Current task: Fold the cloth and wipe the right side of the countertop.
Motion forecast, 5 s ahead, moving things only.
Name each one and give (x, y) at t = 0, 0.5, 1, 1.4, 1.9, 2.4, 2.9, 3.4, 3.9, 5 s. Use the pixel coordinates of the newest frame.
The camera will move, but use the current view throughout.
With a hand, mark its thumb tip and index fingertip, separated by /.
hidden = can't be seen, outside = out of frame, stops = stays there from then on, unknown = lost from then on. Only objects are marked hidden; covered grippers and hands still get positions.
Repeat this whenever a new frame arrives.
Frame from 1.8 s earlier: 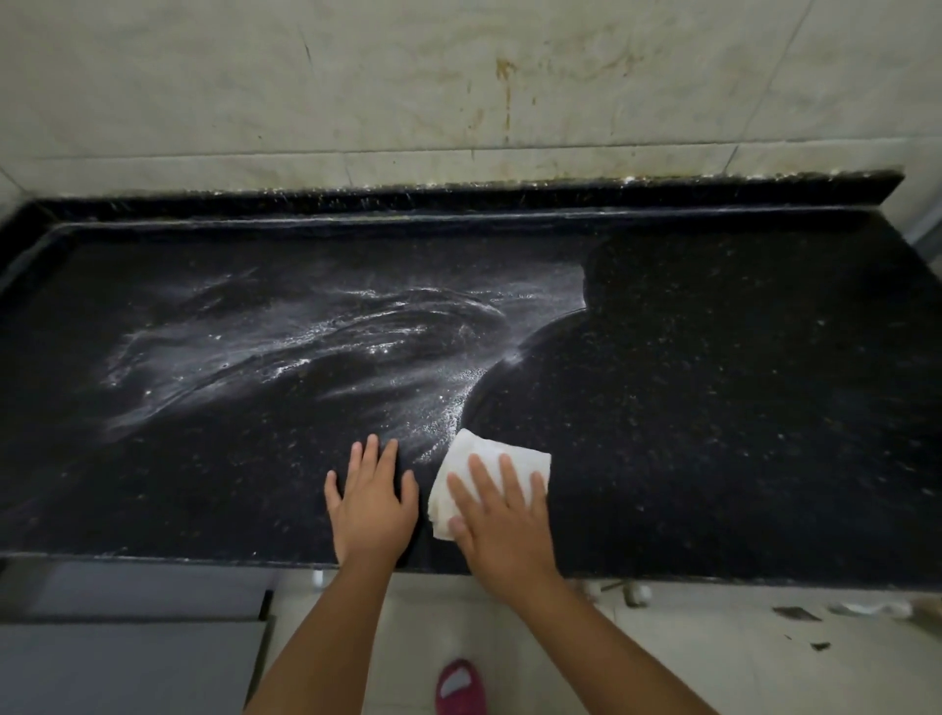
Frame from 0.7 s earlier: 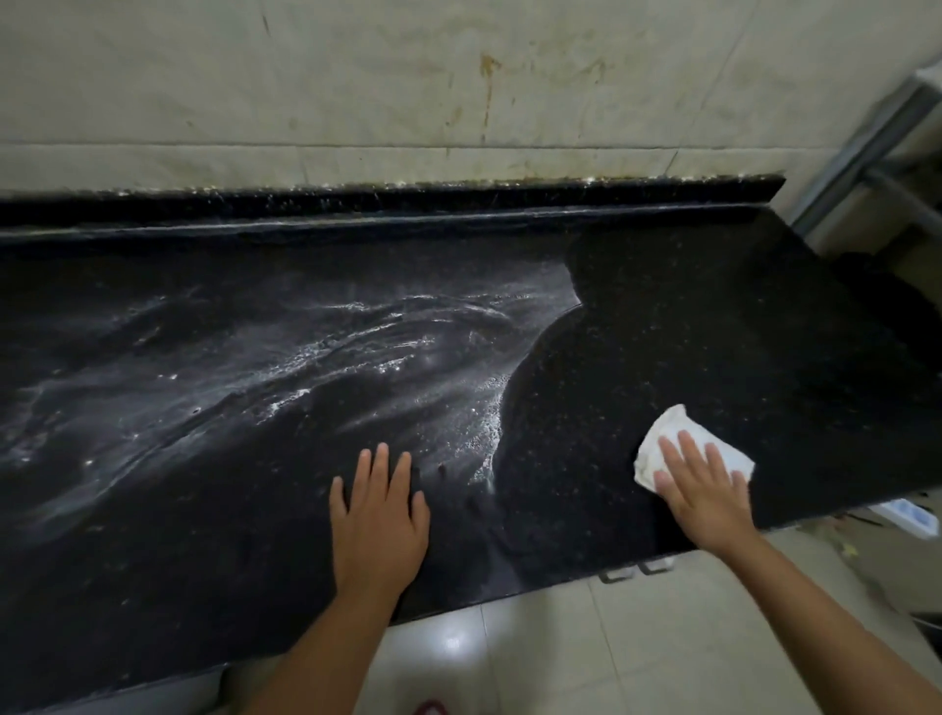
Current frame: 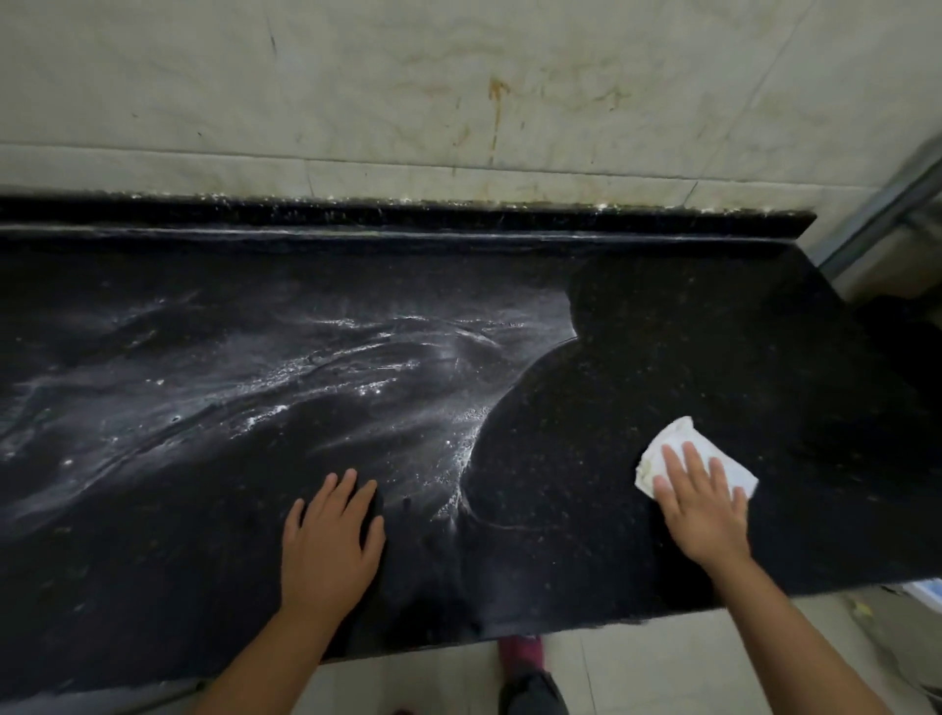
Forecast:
folded white cloth: (693, 467) (577, 308) (621, 347) (516, 388) (593, 342) (620, 415) (578, 426) (561, 257) (582, 305) (591, 355)
left hand: (376, 529)/(364, 525) (392, 425)/(364, 401) (391, 429)/(359, 403) (417, 443)/(383, 425) (390, 427)/(360, 403) (391, 427)/(363, 402) (391, 423)/(365, 403) (403, 406)/(366, 388) stops
right hand: (659, 475)/(664, 442) (549, 322)/(551, 301) (598, 365)/(586, 354) (499, 402)/(486, 399) (568, 361)/(563, 335) (607, 439)/(579, 404) (573, 447)/(542, 430) (532, 266)/(534, 248) (564, 323)/(555, 319) (579, 378)/(557, 357)

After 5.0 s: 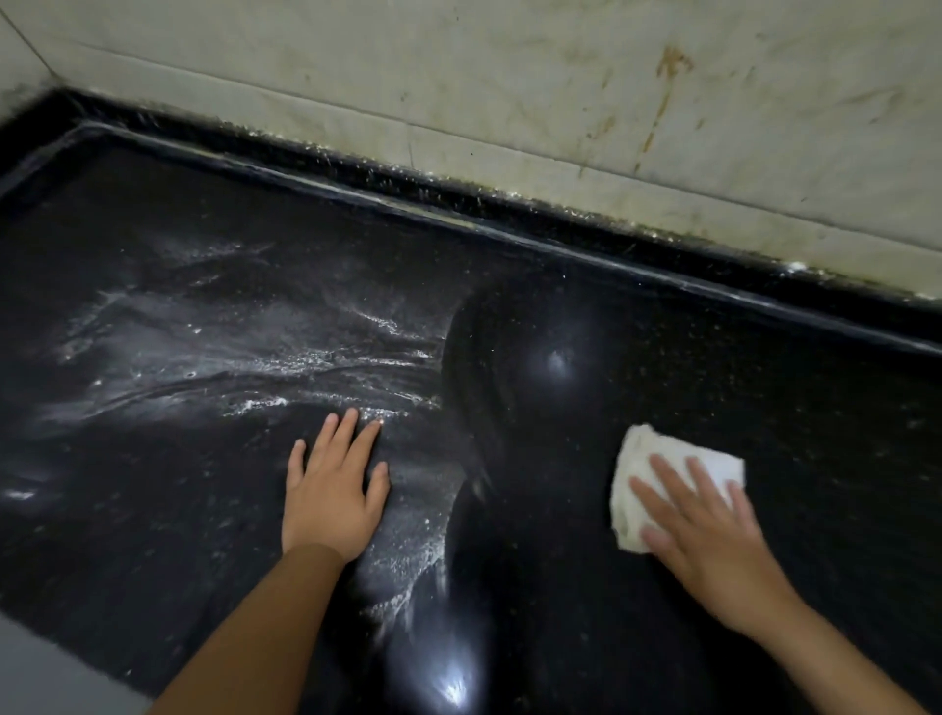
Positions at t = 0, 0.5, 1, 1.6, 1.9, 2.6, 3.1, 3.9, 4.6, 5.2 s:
folded white cloth: (674, 488) (606, 286) (551, 471) (534, 347) (532, 499) (516, 376) (643, 613) (446, 588) (311, 594) (418, 494)
left hand: (381, 460)/(369, 410) (379, 460)/(372, 433) (379, 458)/(372, 422) (378, 458)/(373, 423) (376, 459)/(371, 412) (377, 457)/(372, 414) (375, 454)/(369, 409) (184, 567)/(214, 526) (178, 569)/(218, 516) (188, 569)/(213, 533)
right hand: (638, 517)/(628, 463) (555, 272)/(586, 256) (523, 506)/(517, 491) (490, 361)/(495, 327) (513, 522)/(509, 509) (477, 391)/(480, 352) (588, 598)/(609, 547) (399, 588)/(431, 529) (249, 601)/(309, 554) (373, 490)/(408, 447)

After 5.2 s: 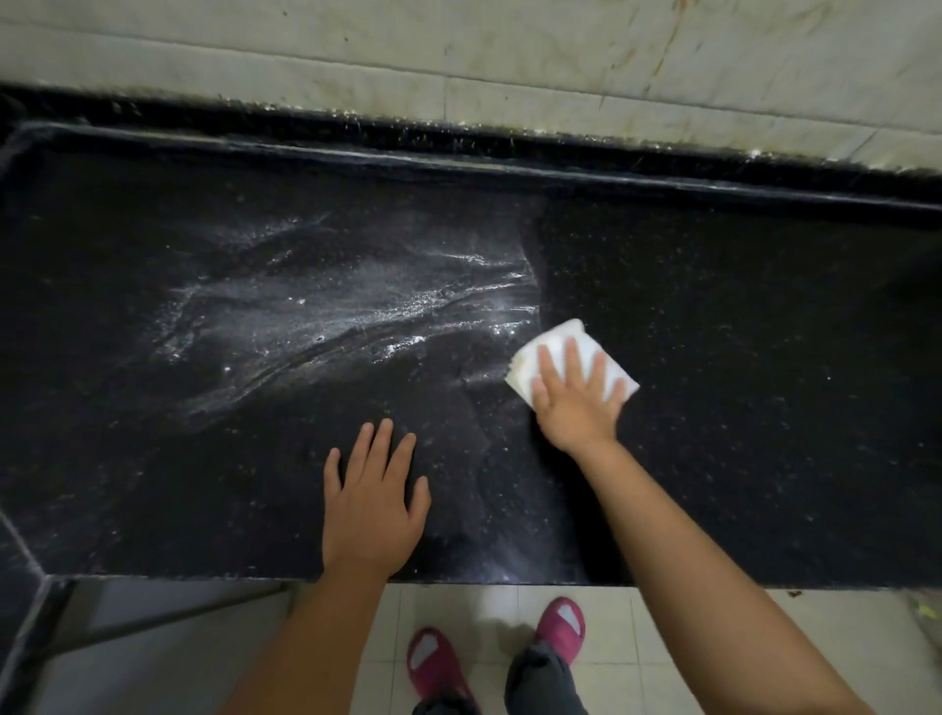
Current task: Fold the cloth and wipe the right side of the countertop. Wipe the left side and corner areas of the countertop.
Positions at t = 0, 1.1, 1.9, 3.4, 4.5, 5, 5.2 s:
folded white cloth: (571, 372) (683, 434) (589, 426) (481, 404) (581, 435) (470, 307) (524, 407)
left hand: (419, 482)/(402, 463) (417, 479)/(401, 451) (422, 476)/(402, 415) (344, 472)/(335, 439) (341, 476)/(331, 446) (342, 473)/(328, 436) (342, 460)/(328, 435)
right hand: (536, 379)/(542, 344) (650, 428)/(664, 396) (548, 441)/(551, 399) (438, 422)/(447, 383) (540, 454)/(552, 409) (432, 334)/(435, 300) (497, 433)/(489, 421)

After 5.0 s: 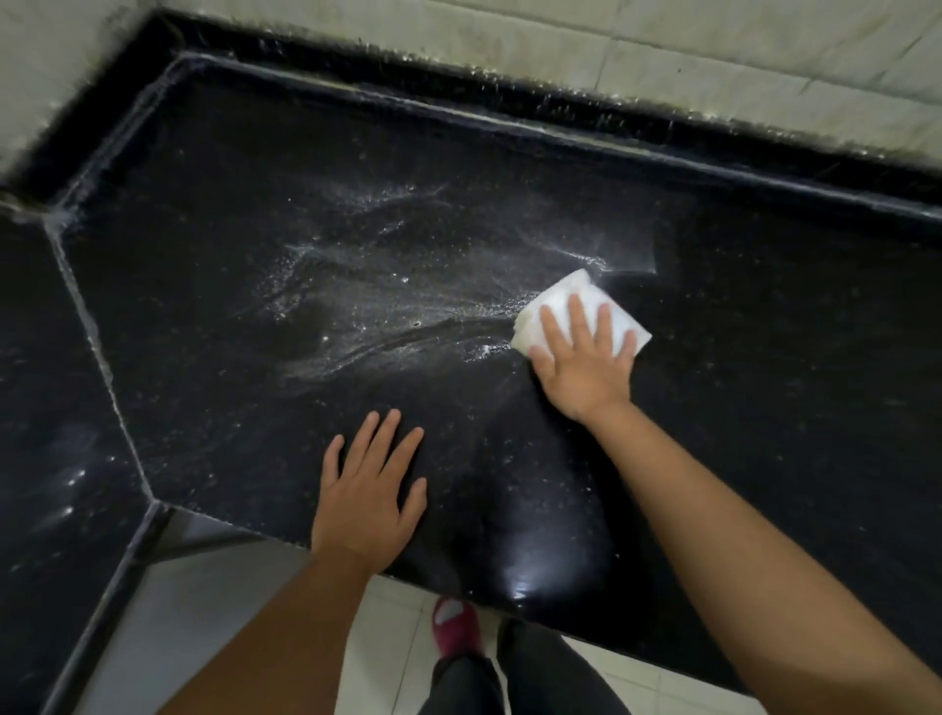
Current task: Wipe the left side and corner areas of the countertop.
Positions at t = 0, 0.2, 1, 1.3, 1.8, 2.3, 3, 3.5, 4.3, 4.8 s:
folded white cloth: (580, 321) (619, 448) (655, 518) (712, 396) (765, 485) (609, 598) (695, 460) (823, 664) (799, 674) (762, 465)
left hand: (416, 472)/(408, 428) (419, 461)/(408, 428) (425, 476)/(407, 434) (439, 441)/(421, 400) (492, 420)/(476, 374) stops
right hand: (533, 344)/(542, 304) (583, 472)/(574, 450) (626, 555)/(610, 523) (660, 418)/(657, 380) (733, 503)/(706, 468) (597, 622)/(570, 582) (639, 465)/(654, 429) (770, 642)/(797, 610) (754, 657)/(774, 628) (704, 448)/(743, 420)

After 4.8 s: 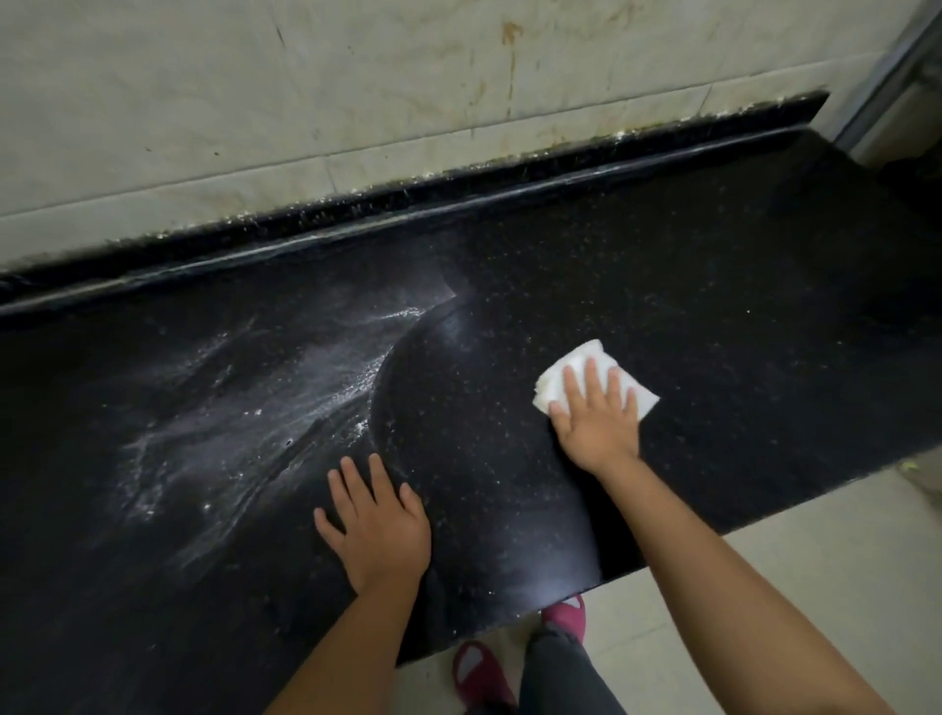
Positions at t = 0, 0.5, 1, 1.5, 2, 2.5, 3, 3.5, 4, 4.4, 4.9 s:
folded white cloth: (595, 386) (642, 418) (439, 284) (540, 321) (397, 312) (516, 250) (402, 317) (551, 283) (403, 360) (514, 276) (340, 308)
left hand: (395, 483)/(359, 451) (375, 467)/(344, 438) (352, 433)/(318, 411) (351, 432)/(317, 411) (351, 436)/(317, 412) (354, 427)/(316, 413) (357, 439)/(329, 434) (355, 446)/(328, 443) (357, 434)/(323, 420) (354, 445)/(330, 442) (354, 447)/(329, 444)
right hand: (553, 398)/(568, 363) (605, 433)/(603, 409) (408, 313)/(405, 284) (515, 348)/(507, 328) (375, 343)/(362, 316) (490, 267)/(486, 243) (385, 353)/(371, 333) (528, 304)/(524, 275) (389, 401)/(377, 376) (489, 297)/(486, 269) (329, 339)/(309, 322)

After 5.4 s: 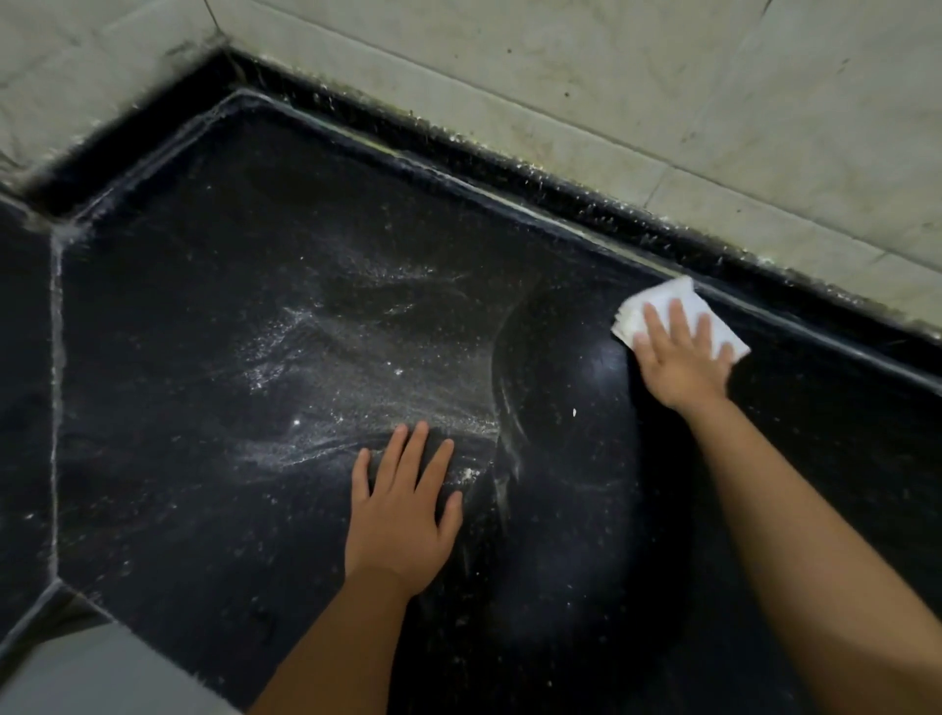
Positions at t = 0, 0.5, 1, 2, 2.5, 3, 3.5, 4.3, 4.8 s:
folded white cloth: (679, 323) (611, 501) (635, 380) (511, 692) outside (375, 653) (546, 645) (541, 597) outside
left hand: (449, 470)/(434, 451) (455, 471)/(435, 452) (452, 488)/(433, 448) (243, 590)/(255, 558) (234, 612)/(257, 566) (236, 601)/(257, 543) (236, 602)/(261, 547) (234, 611)/(257, 559) (240, 602)/(263, 548)
right hand: (636, 334)/(646, 302) (578, 538)/(564, 511) (603, 402)/(600, 359) (434, 662)/(496, 610) outside (325, 670)/(351, 630) (485, 618)/(538, 579) (475, 577)/(523, 535) outside/(519, 683)

